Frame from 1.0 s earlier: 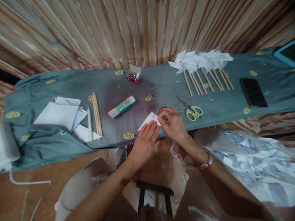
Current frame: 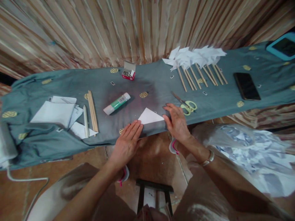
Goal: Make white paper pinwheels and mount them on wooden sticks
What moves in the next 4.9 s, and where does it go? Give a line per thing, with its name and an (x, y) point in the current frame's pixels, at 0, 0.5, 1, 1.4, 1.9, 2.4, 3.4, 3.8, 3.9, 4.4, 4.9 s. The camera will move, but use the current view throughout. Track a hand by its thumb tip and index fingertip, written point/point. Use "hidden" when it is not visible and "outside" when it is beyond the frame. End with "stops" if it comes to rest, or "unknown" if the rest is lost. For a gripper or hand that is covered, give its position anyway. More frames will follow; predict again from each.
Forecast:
white paper square: (150, 117) (149, 117) (147, 117) (146, 118) (152, 118) (151, 123) (144, 120) (144, 118) stops
left hand: (139, 138)/(143, 126) (135, 142)/(139, 129) (136, 136)/(138, 123) (140, 123)/(142, 118) (142, 126)/(149, 123) (143, 129)/(146, 127) (137, 127)/(137, 119) (147, 136)/(152, 124) stops
right hand: (164, 115)/(163, 109) (167, 114)/(161, 111) (157, 117)/(157, 116) (154, 121)/(155, 121) (159, 117)/(161, 111) (163, 127)/(151, 118) (153, 118)/(151, 118) (152, 117)/(150, 117) stops

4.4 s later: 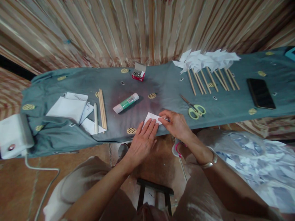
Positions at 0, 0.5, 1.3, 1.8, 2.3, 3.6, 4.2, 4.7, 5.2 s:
white paper square: (152, 118) (152, 118) (153, 121) (152, 122) (153, 121) (147, 114) (144, 107) (136, 97) (129, 95)
scissors with light green handles: (193, 108) (193, 108) (193, 108) (193, 108) (193, 108) (187, 108) (186, 106) (166, 105) (152, 120)
left hand: (154, 138)/(159, 124) (154, 138)/(158, 125) (143, 139)/(149, 127) (133, 142)/(141, 131) (135, 143)/(141, 131) (144, 119)/(141, 127) (139, 111)/(138, 115) (132, 100)/(131, 102) (126, 97)/(126, 98)
right hand: (160, 119)/(158, 117) (160, 118)/(158, 116) (167, 118)/(165, 111) (168, 119)/(165, 113) (162, 121)/(160, 118) (183, 109)/(180, 101) (189, 112)/(189, 107) (165, 108)/(161, 106) (147, 128)/(143, 121)

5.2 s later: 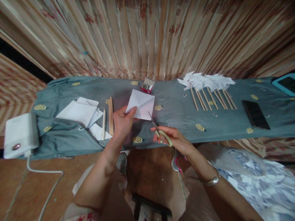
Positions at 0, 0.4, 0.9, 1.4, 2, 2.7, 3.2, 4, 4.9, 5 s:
white paper square: (141, 105) (140, 105) (141, 105) (141, 106) (143, 108) (145, 109) (146, 109) (146, 110) (158, 127) (159, 129)
scissors with light green handles: (159, 131) (157, 131) (157, 131) (157, 131) (158, 131) (158, 130) (158, 130) (158, 130) (177, 116) (173, 119)
left hand: (138, 107)/(137, 108) (137, 108)/(137, 109) (137, 108)/(137, 109) (137, 109)/(137, 109) (140, 110)/(139, 110) (141, 111)/(141, 111) (142, 112)/(142, 112) (142, 112)/(141, 112) (154, 126)/(151, 127) (155, 128)/(152, 129)
right hand: (156, 138)/(151, 130) (155, 138)/(150, 132) (155, 138)/(150, 132) (155, 138)/(151, 133) (154, 138)/(151, 132) (155, 138)/(151, 132) (154, 138)/(152, 132) (154, 138)/(152, 132) (167, 126)/(170, 116) (164, 129)/(167, 120)

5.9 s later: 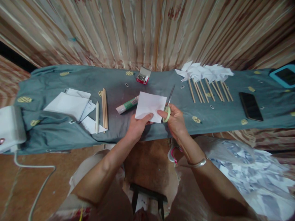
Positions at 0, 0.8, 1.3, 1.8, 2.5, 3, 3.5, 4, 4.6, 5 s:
white paper square: (151, 107) (135, 98) (135, 97) (136, 98) (136, 98) (137, 98) (140, 101) (142, 102) stops
scissors with light green handles: (168, 106) (155, 124) (154, 127) (152, 126) (152, 126) (153, 125) stops
left hand: (155, 113)/(150, 112) (140, 101)/(136, 101) (138, 100)/(136, 101) (139, 102)/(137, 102) (139, 102)/(137, 102) (140, 104)/(138, 103) (144, 107)/(140, 105) (144, 108)/(142, 106) stops
right hand: (157, 111)/(161, 105) (151, 129)/(150, 128) (149, 134)/(148, 132) (147, 134)/(148, 132) (148, 134)/(148, 131) (148, 134)/(149, 129) stops

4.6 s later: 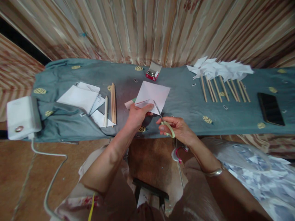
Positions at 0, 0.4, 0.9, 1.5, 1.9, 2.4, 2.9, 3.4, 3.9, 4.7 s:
white paper square: (153, 98) (153, 98) (152, 97) (152, 97) (149, 95) (158, 105) (168, 117) (170, 110) (175, 102) (165, 100)
scissors with light green handles: (164, 121) (164, 120) (164, 121) (162, 121) (161, 122) (188, 104) (183, 104) (191, 98) (198, 94) (186, 95)
left hand: (155, 105)/(152, 103) (155, 105)/(152, 103) (155, 105)/(152, 104) (153, 100)/(149, 101) (150, 98)/(147, 97) (157, 107)/(153, 105) (164, 119)/(163, 118) (163, 114)/(162, 116) (159, 109)/(157, 111) (159, 101)/(162, 102)
right hand: (157, 128)/(158, 125) (157, 129)/(159, 125) (156, 131)/(159, 125) (156, 130)/(157, 125) (156, 131)/(157, 127) (178, 108)/(178, 107) (171, 111)/(175, 104) (177, 104)/(182, 99) (184, 98)/(189, 95) (171, 97)/(177, 98)

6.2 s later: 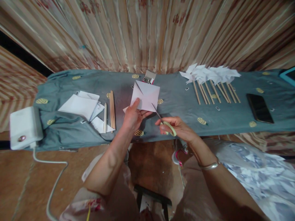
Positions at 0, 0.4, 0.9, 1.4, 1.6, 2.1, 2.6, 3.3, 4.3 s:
scissors with light green handles: (163, 120) (162, 121) (162, 120) (162, 120) (163, 120) (163, 120) (163, 120) (163, 119) (173, 115)
left hand: (139, 99)/(144, 97) (140, 99)/(144, 97) (140, 99)/(144, 98) (142, 101)/(146, 99) (141, 101)/(146, 99) (143, 101)/(148, 100) (144, 102)/(149, 101) (144, 101)/(149, 100) (144, 101)/(146, 100)
right hand: (158, 127)/(157, 126) (158, 130)/(157, 126) (157, 132)/(158, 127) (157, 130)/(158, 126) (157, 130)/(158, 126) (157, 130)/(159, 126) (157, 129)/(158, 126) (157, 129)/(158, 127) (169, 119)/(167, 120)

